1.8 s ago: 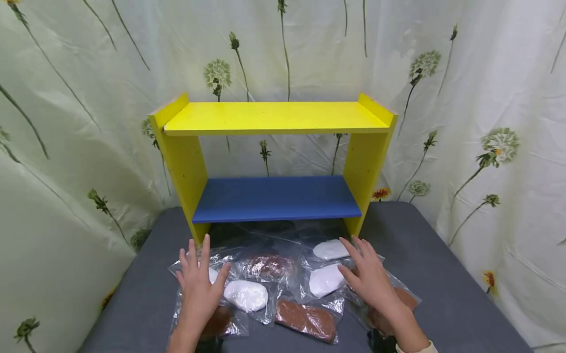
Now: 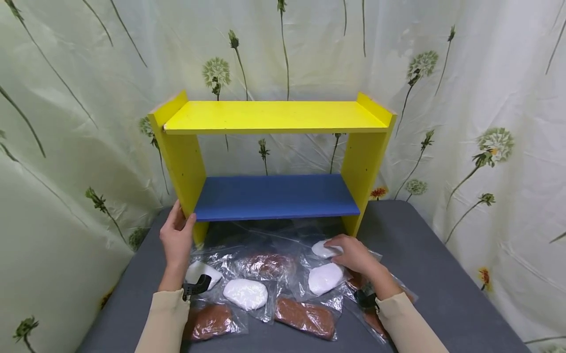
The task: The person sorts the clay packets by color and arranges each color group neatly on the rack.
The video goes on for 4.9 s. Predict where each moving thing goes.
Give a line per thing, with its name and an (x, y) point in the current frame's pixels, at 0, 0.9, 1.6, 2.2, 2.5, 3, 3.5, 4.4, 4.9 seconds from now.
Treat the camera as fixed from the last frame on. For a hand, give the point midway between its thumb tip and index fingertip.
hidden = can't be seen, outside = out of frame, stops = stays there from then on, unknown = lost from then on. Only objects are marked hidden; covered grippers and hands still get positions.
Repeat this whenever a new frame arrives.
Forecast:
white clay packet in clear bag: (325, 249) (323, 249) (319, 245) (319, 237) (321, 232) (322, 216) (322, 204) (321, 163) (322, 134)
right hand: (327, 254) (329, 251) (323, 247) (321, 235) (321, 226) (325, 215) (329, 203) (329, 166) (331, 136)

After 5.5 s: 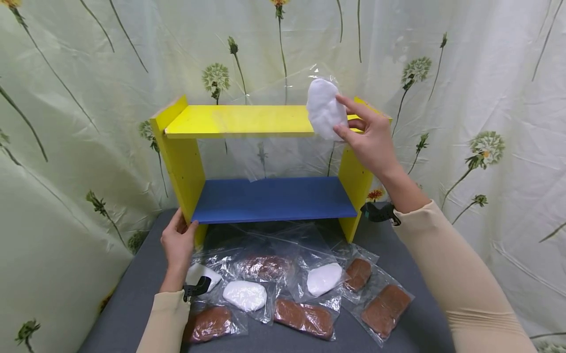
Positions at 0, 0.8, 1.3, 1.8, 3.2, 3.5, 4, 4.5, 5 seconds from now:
white clay packet in clear bag: (325, 110) (342, 101) (342, 116) stops
right hand: (334, 112) (347, 99) (350, 105) (345, 123) (353, 147) (350, 170) (337, 207) (321, 251) (320, 278)

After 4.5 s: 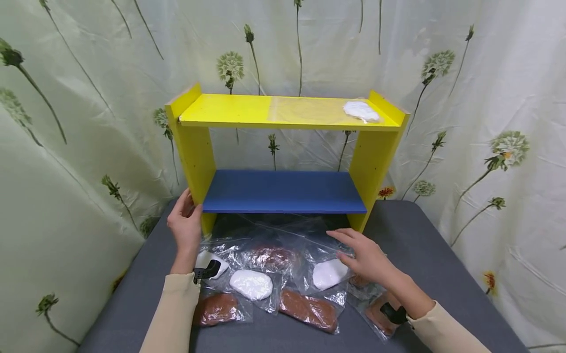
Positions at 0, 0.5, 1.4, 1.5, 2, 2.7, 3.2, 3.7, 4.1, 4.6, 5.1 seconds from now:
white clay packet in clear bag: (330, 274) (330, 274) (327, 276) (327, 276) (326, 276) (323, 272) (321, 265) (322, 260) (323, 258) (324, 255) (323, 251)
right hand: (329, 246) (327, 273) (329, 277) (329, 277) (328, 276) (326, 273) (325, 267) (325, 262) (326, 255) (325, 252) (324, 245)

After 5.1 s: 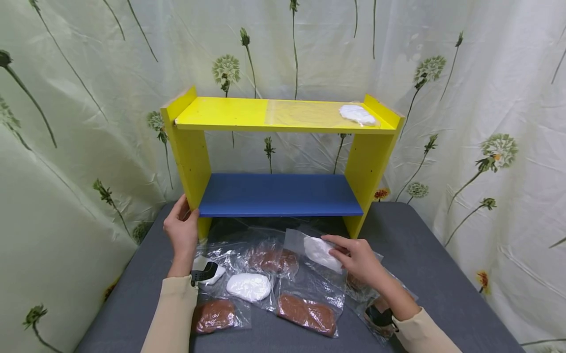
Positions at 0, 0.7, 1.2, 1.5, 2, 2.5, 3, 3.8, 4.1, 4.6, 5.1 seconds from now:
white clay packet in clear bag: (322, 253) (320, 238) (315, 228) (312, 220) (307, 202) (307, 175) (306, 151) (309, 83) (315, 68) (321, 88) (317, 107)
right hand: (322, 247) (323, 237) (321, 228) (321, 223) (318, 213) (318, 189) (317, 163) (319, 95) (323, 81) (325, 89) (315, 108)

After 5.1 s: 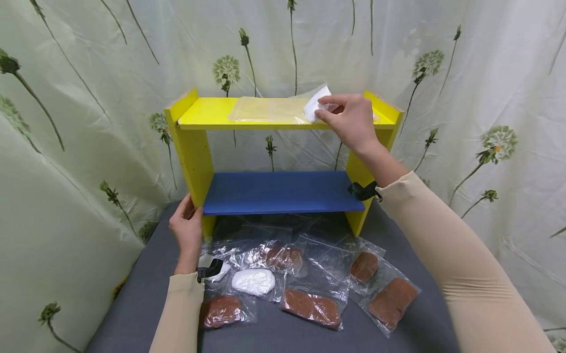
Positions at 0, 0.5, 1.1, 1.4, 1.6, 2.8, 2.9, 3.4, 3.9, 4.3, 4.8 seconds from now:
right hand: (314, 105) (314, 114) (315, 117) (318, 116) (325, 112) (392, 177) (390, 181) (373, 192) (365, 197) stops

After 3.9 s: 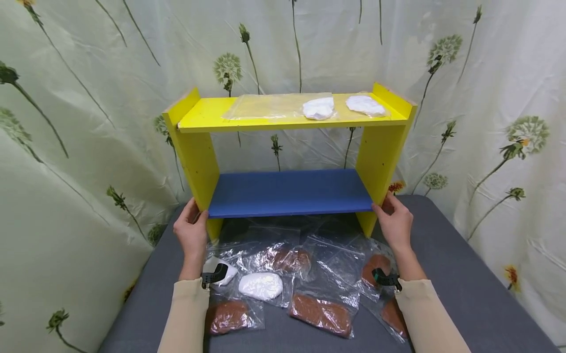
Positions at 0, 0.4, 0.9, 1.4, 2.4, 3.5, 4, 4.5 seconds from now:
oval white clay packet in clear bag: (261, 285) (261, 285) (261, 285) (261, 285) (261, 285) (262, 286) (262, 284) (266, 270)
left hand: (197, 202) (197, 203) (195, 205) (205, 214) (261, 270) (264, 297) (261, 289) (260, 276)

